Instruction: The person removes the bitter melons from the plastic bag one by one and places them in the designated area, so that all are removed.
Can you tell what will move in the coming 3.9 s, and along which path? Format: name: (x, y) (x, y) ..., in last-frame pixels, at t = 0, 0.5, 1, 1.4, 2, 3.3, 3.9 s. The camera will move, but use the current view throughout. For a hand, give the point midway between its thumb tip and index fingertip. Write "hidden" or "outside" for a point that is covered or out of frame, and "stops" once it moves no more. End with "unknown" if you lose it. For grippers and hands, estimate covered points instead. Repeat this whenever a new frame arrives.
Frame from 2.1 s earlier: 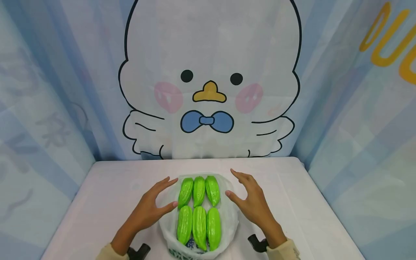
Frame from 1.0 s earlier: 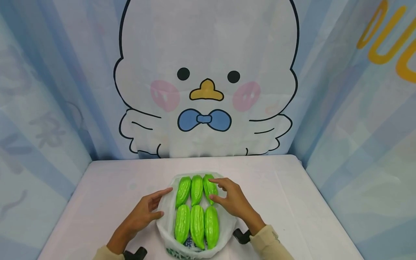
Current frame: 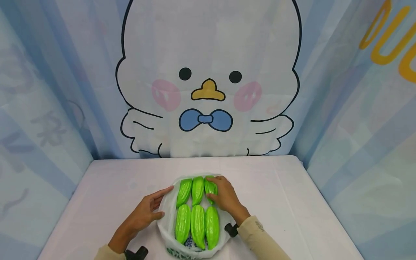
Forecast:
green bitter melon: (211, 189) (211, 188) (215, 189) (220, 187) (234, 180) (242, 188) (239, 188)
right hand: (208, 186) (210, 186) (214, 185) (219, 183) (234, 176) (244, 183) (242, 178)

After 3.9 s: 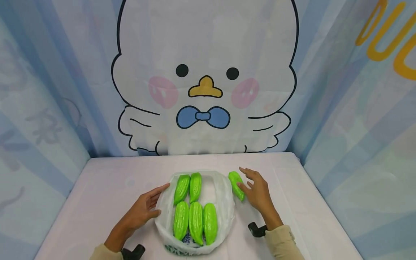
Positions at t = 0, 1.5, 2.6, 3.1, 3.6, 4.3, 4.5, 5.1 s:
green bitter melon: (195, 186) (195, 186) (196, 186) (197, 185) (200, 185) (215, 178) (221, 177) (238, 175)
right hand: (240, 175) (201, 182) (195, 184) (196, 183) (199, 183) (214, 177) (220, 175) (238, 174)

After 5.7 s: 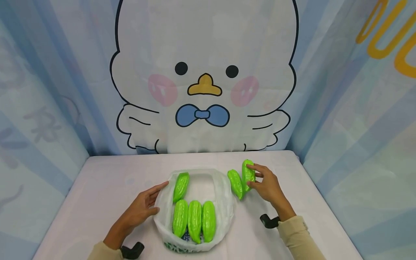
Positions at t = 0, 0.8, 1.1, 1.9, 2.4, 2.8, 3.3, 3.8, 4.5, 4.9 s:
right hand: (248, 173) (252, 179) (251, 180) (253, 176) (242, 171) (227, 174) (207, 177) (191, 180) (181, 184) (179, 183)

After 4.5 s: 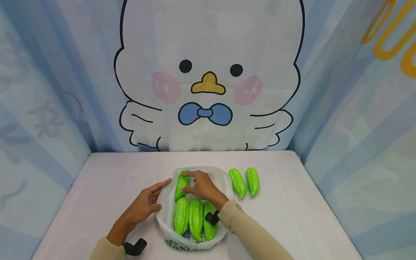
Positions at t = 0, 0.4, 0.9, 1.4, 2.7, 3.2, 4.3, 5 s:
green bitter melon: (183, 184) (182, 185) (182, 186) (184, 185) (197, 181) (210, 177) (233, 171) (248, 168)
right hand: (183, 182) (181, 181) (179, 182) (181, 180) (196, 179) (209, 174) (233, 169) (248, 165)

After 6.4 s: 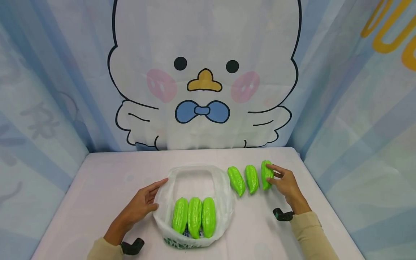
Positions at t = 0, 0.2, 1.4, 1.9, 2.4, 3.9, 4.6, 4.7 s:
green bitter melon: (209, 217) (209, 217) (209, 217) (209, 217) (209, 217) (210, 216) (214, 211) (215, 209)
right hand: (267, 172) (267, 173) (265, 169) (253, 173) (234, 185) (206, 213) (211, 207) (213, 205)

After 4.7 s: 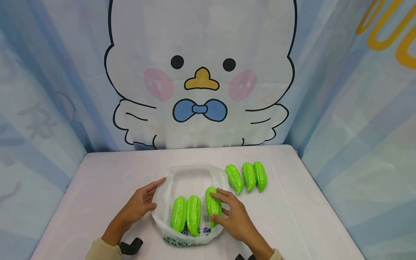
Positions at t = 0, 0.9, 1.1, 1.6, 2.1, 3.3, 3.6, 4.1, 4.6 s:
green bitter melon: (213, 207) (231, 190) (237, 185) (248, 178) (260, 171) (276, 170) (277, 171) (276, 174) (275, 175)
right hand: (211, 203) (230, 188) (236, 184) (247, 177) (259, 170) (277, 168) (277, 169) stops

